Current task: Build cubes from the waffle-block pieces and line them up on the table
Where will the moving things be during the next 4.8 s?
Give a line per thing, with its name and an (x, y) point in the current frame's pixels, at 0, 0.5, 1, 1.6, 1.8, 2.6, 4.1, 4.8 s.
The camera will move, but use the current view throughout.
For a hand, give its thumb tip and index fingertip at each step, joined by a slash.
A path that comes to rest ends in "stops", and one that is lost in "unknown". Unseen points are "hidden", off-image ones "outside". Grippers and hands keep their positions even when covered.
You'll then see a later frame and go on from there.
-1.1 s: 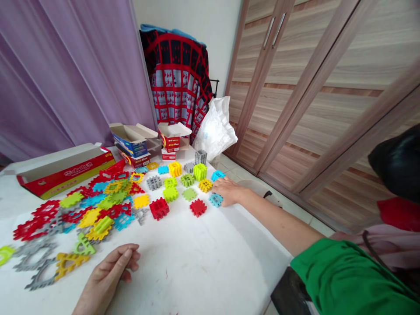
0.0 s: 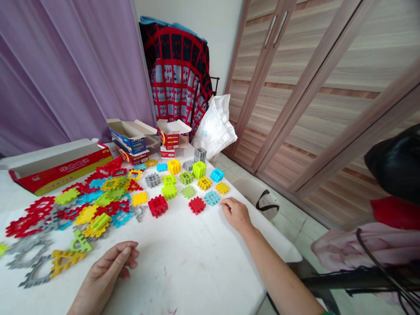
gray square waffle frame: (30, 254) (30, 254) (30, 254) (30, 254) (30, 254) (30, 254) (35, 255) (116, 241)
left hand: (132, 249)/(137, 247) (133, 248)/(137, 248) (132, 249)/(137, 247) (83, 251)/(95, 248) (27, 264)/(45, 259) outside/(12, 266) outside/(14, 260) (101, 247)/(107, 255)
right hand: (226, 206)/(219, 206) (223, 207)/(216, 205) (223, 207)/(216, 205) (225, 205)/(221, 205) (226, 203)/(224, 200) (80, 225)/(73, 220) (56, 238)/(68, 244) (129, 239)/(122, 225)

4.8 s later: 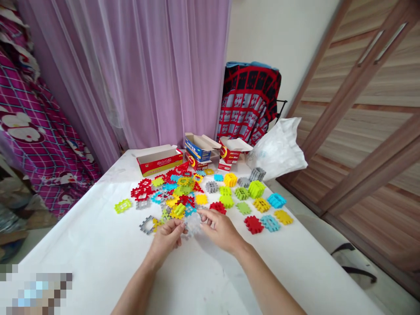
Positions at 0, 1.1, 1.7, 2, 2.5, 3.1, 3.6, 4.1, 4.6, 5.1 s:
gray square waffle frame: (192, 224) (272, 218) (270, 216) (247, 193) (213, 184) stops
left hand: (187, 223)/(185, 231) (209, 242)/(207, 243) (205, 237)/(203, 240) (190, 223)/(190, 229) (189, 224)/(192, 230) (190, 224)/(193, 231) (190, 224)/(192, 231) (191, 225)/(192, 231) (190, 225)/(191, 230) (189, 225)/(189, 228)
right hand: (201, 226)/(195, 213) (280, 229)/(267, 212) (277, 226)/(265, 209) (251, 206)/(244, 192) (216, 191)/(211, 180) (214, 192)/(210, 182) (214, 192)/(210, 182) (219, 187)/(214, 179) (225, 209)/(219, 209) (218, 234)/(212, 236)

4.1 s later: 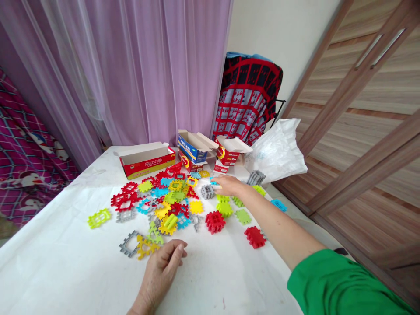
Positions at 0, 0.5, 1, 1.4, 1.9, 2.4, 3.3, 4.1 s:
left hand: (185, 246)/(186, 250) (184, 246)/(184, 248) (183, 246)/(182, 246) (182, 253)/(182, 255) (180, 250)/(183, 253) (174, 242)/(180, 247) stops
right hand: (216, 193)/(210, 183) (224, 221)/(217, 220) (216, 251)/(209, 253) (216, 251)/(209, 252) (217, 250)/(210, 251) (222, 202)/(216, 202) (216, 197)/(214, 201) (217, 196)/(214, 200)

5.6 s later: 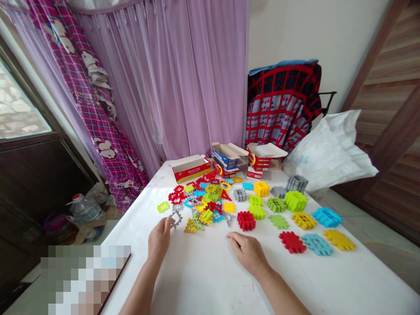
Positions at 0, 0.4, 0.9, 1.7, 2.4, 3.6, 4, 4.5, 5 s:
dark gray square waffle frame: (175, 218) (200, 222) (199, 222) (201, 222) (223, 231) (240, 193) stops
left hand: (171, 218)/(176, 222) (192, 215)/(194, 219) (175, 219)/(176, 217) (179, 218)/(180, 216) stops
right hand: (234, 239)/(226, 238) (233, 239)/(225, 238) (217, 238)/(217, 229) (206, 225)/(207, 221) (227, 226)/(219, 224) (245, 201)/(244, 193) (245, 196)/(243, 189) stops

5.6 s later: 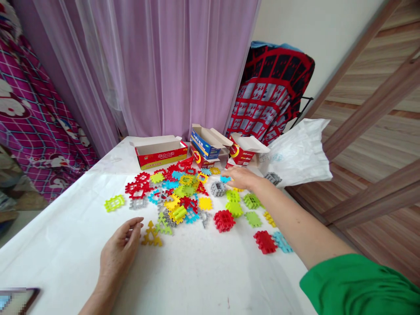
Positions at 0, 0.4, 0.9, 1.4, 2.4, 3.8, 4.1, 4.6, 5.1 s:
gray square waffle frame: (165, 216) (165, 216) (165, 216) (165, 216) (165, 216) hidden (164, 222) (172, 221) (187, 235)
yellow triangular waffle piece: (152, 235) (152, 235) (152, 235) (152, 235) (152, 235) hidden hidden (159, 247) hidden
left hand: (139, 226)/(140, 221) (139, 225)/(141, 221) (139, 225)/(141, 221) (139, 225)/(141, 221) (140, 225)/(142, 221) (170, 231)/(169, 215) (173, 227)/(170, 220) (170, 220)/(166, 227) (182, 237)/(177, 234)
right hand: (228, 184)/(221, 180) (228, 186)/(224, 185) (228, 187)/(223, 185) (229, 189)/(223, 186) (230, 190)/(224, 187) (189, 252)/(182, 252) (189, 253)/(181, 255) (192, 248)/(186, 239) (195, 234)/(190, 228)

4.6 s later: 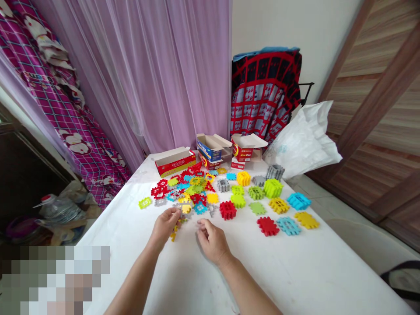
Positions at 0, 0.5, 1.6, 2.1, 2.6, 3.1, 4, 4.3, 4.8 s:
gray square waffle frame: (182, 209) (195, 219) (196, 227) (198, 229) (214, 206) (223, 181) stops
left hand: (181, 208)/(181, 215) (190, 220)/(189, 220) (192, 227)/(188, 231) (193, 230)/(191, 232) (182, 220)/(185, 227) (169, 216)/(173, 217) stops
right hand: (200, 230)/(196, 224) (203, 220)/(200, 217) (199, 237)/(197, 216) (202, 238)/(198, 218) (217, 212)/(215, 196) (227, 188)/(222, 177) (227, 190)/(222, 178) (230, 188)/(224, 176) (236, 183)/(231, 182)

